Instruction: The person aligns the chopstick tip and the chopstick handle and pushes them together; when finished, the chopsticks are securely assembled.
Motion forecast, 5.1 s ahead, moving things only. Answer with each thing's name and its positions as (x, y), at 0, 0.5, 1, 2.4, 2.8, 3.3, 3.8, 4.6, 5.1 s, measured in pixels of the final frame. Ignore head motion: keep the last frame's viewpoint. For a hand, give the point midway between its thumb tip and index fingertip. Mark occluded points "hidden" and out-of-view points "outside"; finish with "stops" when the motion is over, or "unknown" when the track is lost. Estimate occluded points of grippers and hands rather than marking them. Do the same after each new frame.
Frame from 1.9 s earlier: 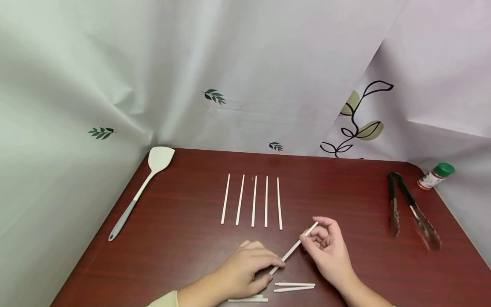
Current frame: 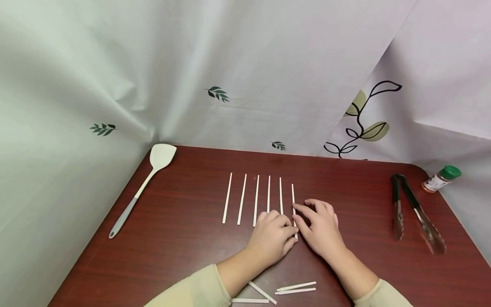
white chopstick handle: (262, 293) (262, 293) (262, 293) (262, 293) (263, 292) (263, 282) (263, 274) (275, 265) (274, 262)
white chopstick tip: (296, 286) (296, 286) (296, 286) (296, 286) (295, 286) (296, 285) (300, 288) (305, 268) (305, 266)
left hand: (295, 237) (294, 232) (295, 229) (269, 260) (267, 284) (261, 290) (264, 278) (274, 268) (272, 264)
right hand: (292, 214) (293, 210) (293, 208) (295, 243) (281, 291) (283, 294) (287, 297) (287, 272) (290, 270)

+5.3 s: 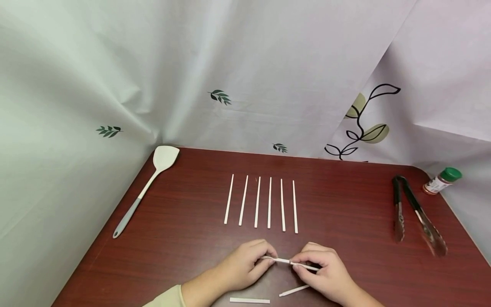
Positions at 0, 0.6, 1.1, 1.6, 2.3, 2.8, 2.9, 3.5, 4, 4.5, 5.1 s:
white chopstick handle: (274, 259) (273, 260) (274, 264) (275, 267) (272, 252) (286, 257) (288, 255) (308, 256) (314, 245) (312, 229) (311, 224)
white chopstick tip: (306, 266) (306, 264) (306, 268) (305, 271) (306, 251) (308, 229) (309, 226) (313, 221) (311, 214) (308, 201) (307, 196)
left hand: (274, 264) (274, 267) (274, 270) (275, 275) (271, 254) (279, 271) (283, 271) (306, 268) (313, 258) (313, 242) (312, 234)
right hand: (291, 270) (290, 266) (288, 273) (289, 277) (298, 255) (310, 224) (311, 223) (312, 209) (308, 208) stops

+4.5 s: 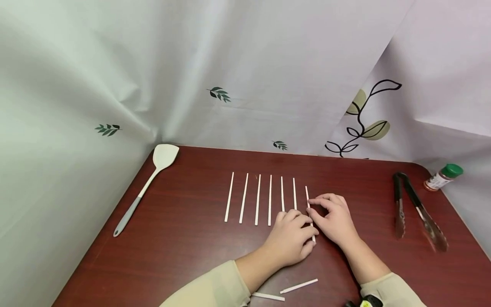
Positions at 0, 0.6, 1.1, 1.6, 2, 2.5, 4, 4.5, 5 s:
white chopstick handle: (267, 296) (267, 296) (267, 296) (267, 296) (267, 296) (267, 296) (273, 270) (273, 257) (274, 257)
white chopstick tip: (299, 286) (299, 286) (299, 286) (299, 286) (299, 286) (299, 286) (302, 265) stops
left hand: (314, 240) (313, 231) (313, 229) (316, 234) (313, 242) (284, 271) (271, 274) (269, 262) (269, 263)
right hand: (308, 208) (308, 205) (308, 203) (314, 199) (314, 210) (303, 255) (292, 271) stops

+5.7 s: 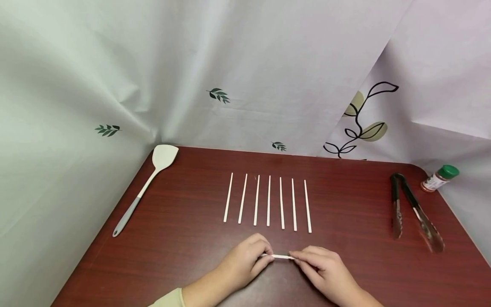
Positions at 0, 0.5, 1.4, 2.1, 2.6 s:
white chopstick handle: (275, 256) (276, 257) (286, 251) (304, 262) (324, 245)
white chopstick tip: (303, 260) (304, 260) (312, 243) (317, 235) (324, 214)
left hand: (269, 261) (272, 262) (282, 261) (302, 274) (326, 257)
right hand: (291, 263) (292, 264) (299, 250) (316, 235) (323, 219)

